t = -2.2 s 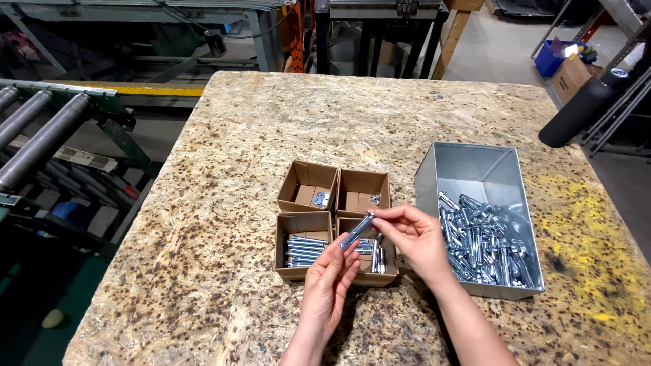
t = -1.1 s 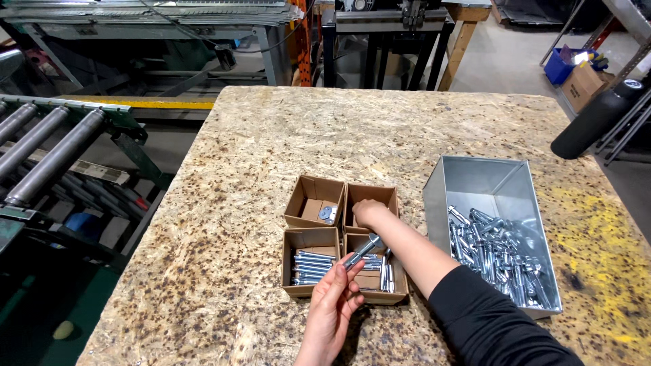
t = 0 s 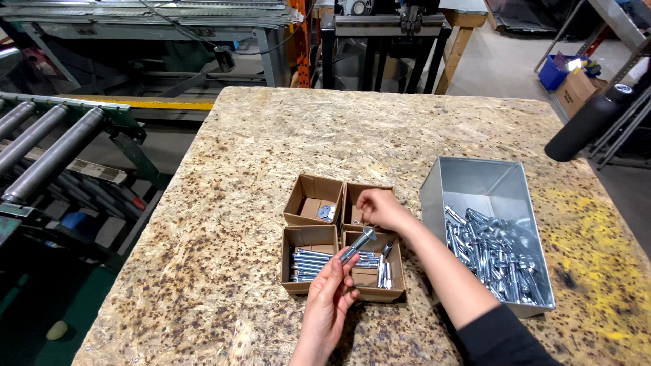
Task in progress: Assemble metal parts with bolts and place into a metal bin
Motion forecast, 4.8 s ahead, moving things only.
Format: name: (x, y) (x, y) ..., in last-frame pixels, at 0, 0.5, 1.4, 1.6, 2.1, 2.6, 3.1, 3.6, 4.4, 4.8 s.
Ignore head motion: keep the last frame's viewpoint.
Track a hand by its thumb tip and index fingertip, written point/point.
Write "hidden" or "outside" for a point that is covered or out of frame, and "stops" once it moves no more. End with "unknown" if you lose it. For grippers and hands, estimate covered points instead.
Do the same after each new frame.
steel anchor bolt with sleeve: (356, 246) (370, 252) (373, 257) (373, 257) (374, 256) (373, 253) (375, 254) (385, 264) stops
flat steel washer: (369, 233) (386, 241) hidden hidden hidden hidden hidden hidden hidden hidden
small steel hex nut: hidden (397, 239) (394, 244) (393, 245) (393, 244) (394, 241) (396, 241) (408, 258) hidden hidden
left hand: (339, 263)/(349, 250) (351, 268)/(358, 252) (354, 269)/(364, 256) (353, 268)/(362, 255) (354, 270)/(361, 255) (353, 268)/(361, 253) (355, 269)/(362, 253) (362, 276)/(369, 258) (360, 276)/(366, 260) (368, 281)/(369, 263)
right hand: (368, 218)/(357, 211) (399, 249)/(392, 232) (408, 250)/(393, 243) (405, 250)/(392, 244) (397, 249)/(390, 238) (409, 241)/(397, 246) (403, 255)/(393, 237) (407, 243)/(405, 260) (402, 251)/(407, 270) (401, 244)/(416, 275)

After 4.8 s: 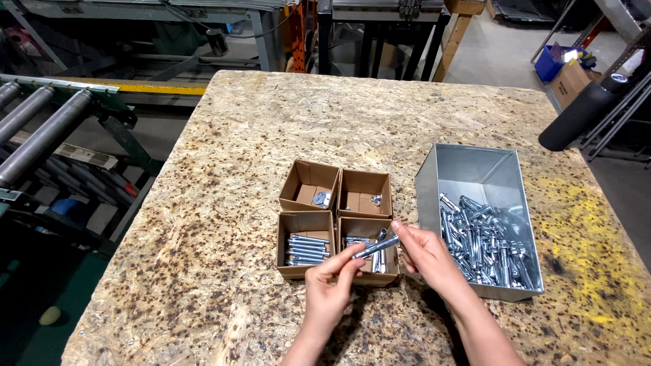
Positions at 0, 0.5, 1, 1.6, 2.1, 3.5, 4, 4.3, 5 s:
steel anchor bolt with sleeve: (376, 248) (374, 256) (469, 231) hidden hidden hidden hidden hidden hidden
steel threaded bolt: hidden hidden hidden hidden (318, 237) (352, 246) (376, 228) (358, 224) (358, 226)
left hand: (362, 263)/(363, 246) (366, 280)/(390, 274) (318, 242)/(320, 220) (302, 243)/(304, 240) (308, 246)/(307, 244) (344, 245)/(344, 231) (358, 251)/(357, 236) (338, 244)/(339, 231) (334, 243)/(338, 231)
right hand: (396, 228)/(409, 258) (377, 251)/(363, 248) (466, 226)/(460, 218) (446, 236)/(451, 234) (409, 240)/(407, 222) (363, 257)/(354, 245) (370, 242)/(365, 227) (355, 262)/(350, 246) (351, 242)/(351, 249)

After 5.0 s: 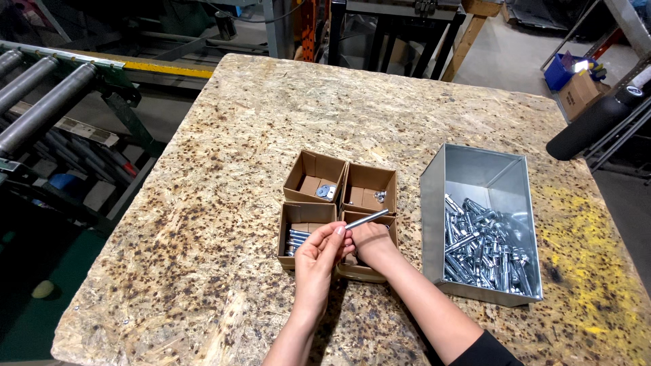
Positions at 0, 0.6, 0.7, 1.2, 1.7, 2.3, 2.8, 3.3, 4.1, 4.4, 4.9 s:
steel threaded bolt: (366, 220) (366, 219) (366, 217) (363, 215) (373, 219) (376, 222) (366, 215) (347, 206) (341, 206) (352, 207) (369, 216)
steel anchor sleeve: hidden hidden hidden hidden (432, 199) (415, 204) (370, 212) (347, 205) (342, 205) (352, 207) (369, 216)
flat steel washer: hidden hidden hidden hidden hidden hidden hidden hidden hidden (358, 168) (385, 198)
left hand: (342, 234)/(346, 223) (343, 234)/(346, 223) (342, 232)/(346, 222) (339, 232)/(342, 221) (349, 236)/(354, 226) (353, 239)/(355, 225) (349, 238)/(351, 225) (330, 229)/(335, 221) (324, 228)/(329, 220) (337, 232)/(341, 221) (353, 239)/(358, 230)
right hand: (354, 235)/(353, 242) (352, 248)/(351, 247) (353, 251)/(352, 247) (363, 242)/(357, 237) (431, 199)/(429, 193) (412, 210)/(410, 197) (371, 226)/(354, 195) (312, 183)/(311, 176) (309, 186)/(307, 181) (364, 169)/(360, 164) (385, 211)/(392, 206)

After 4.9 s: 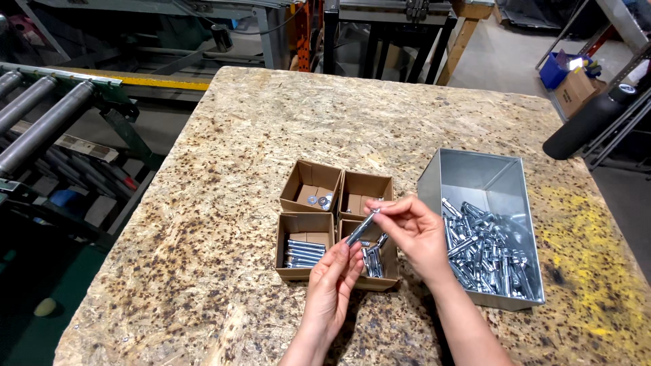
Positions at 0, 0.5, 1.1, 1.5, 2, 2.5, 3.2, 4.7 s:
steel threaded bolt: (362, 226) (352, 228) (354, 229) (354, 227) (353, 227) (363, 229) (374, 240) (378, 238)
steel anchor sleeve: (362, 226) (352, 228) (354, 229) (354, 227) (353, 227) (363, 229) (374, 239) (378, 238)
small steel hex nut: hidden hidden hidden hidden hidden (385, 200) (395, 227) (401, 227)
right hand: (376, 221)/(382, 216) (353, 198)/(352, 196) (356, 209)/(354, 206) (363, 208)/(358, 204) (360, 210)/(359, 206) (393, 207)/(384, 193) (410, 232)/(396, 225) (407, 227)/(410, 251)

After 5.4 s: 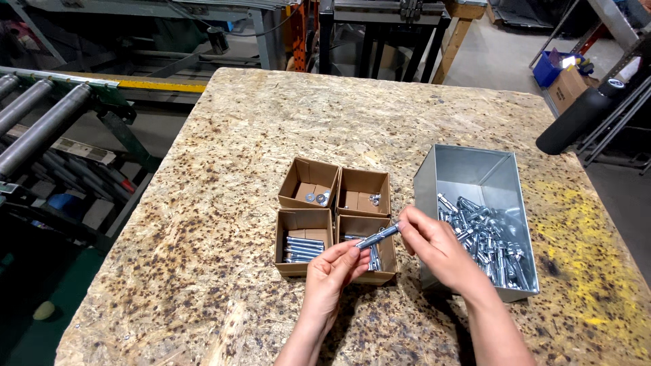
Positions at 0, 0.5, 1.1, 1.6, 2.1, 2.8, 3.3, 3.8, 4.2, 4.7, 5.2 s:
steel threaded bolt: (378, 236) (379, 241) (450, 220) hidden hidden hidden hidden hidden hidden hidden hidden
steel threaded bolt: hidden hidden hidden hidden hidden (364, 236) (374, 226) (346, 212) (346, 214) (350, 215) (371, 226)
left hand: (358, 254)/(362, 241) (356, 258)/(358, 244) (359, 252)/(355, 229) (319, 239)/(320, 221) (304, 240)/(309, 236) (367, 245)/(365, 234) (359, 250)/(357, 237) (331, 239)/(334, 230) (328, 238)/(333, 231) (331, 238)/(335, 232) (350, 246)/(354, 238)
right hand: (398, 225)/(404, 242) (399, 223)/(418, 256) (431, 215)/(428, 219) (447, 229)/(466, 227) (440, 227)/(445, 225) (367, 261)/(363, 231) (367, 237)/(365, 223) (352, 245)/(344, 230) (344, 256)/(342, 254) (358, 248)/(354, 245) (429, 196)/(418, 194)

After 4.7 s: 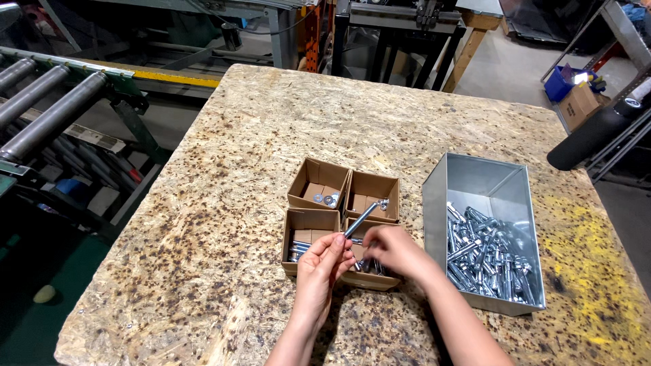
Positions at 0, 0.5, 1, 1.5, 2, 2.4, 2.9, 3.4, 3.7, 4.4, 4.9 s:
steel threaded bolt: (361, 220) (382, 232) (383, 234) (383, 235) (360, 223) (343, 217) (346, 221) (348, 221) (346, 221) (348, 220) (366, 233)
steel anchor sleeve: hidden (421, 213) (423, 212) (415, 217) (362, 221) (344, 216) (347, 220) (348, 220) (347, 220) (348, 220) (366, 233)
left hand: (341, 242)/(345, 236) (359, 251)/(364, 243) (361, 252)/(365, 244) (361, 254)/(365, 244) (346, 247)/(351, 238) (327, 243)/(332, 238) (329, 242)/(334, 239) (330, 241)/(335, 238) (329, 241)/(334, 237) (330, 241)/(335, 237) (351, 250)/(354, 244)
right hand: (366, 253)/(362, 249) (443, 206)/(432, 203) (446, 201)/(435, 199) (437, 206)/(425, 202) (376, 201)/(350, 201) (306, 190)/(304, 187) (312, 200)/(310, 203) (319, 201)/(315, 196) (319, 200)/(313, 197) (321, 181)/(318, 177) (377, 219)/(379, 208)

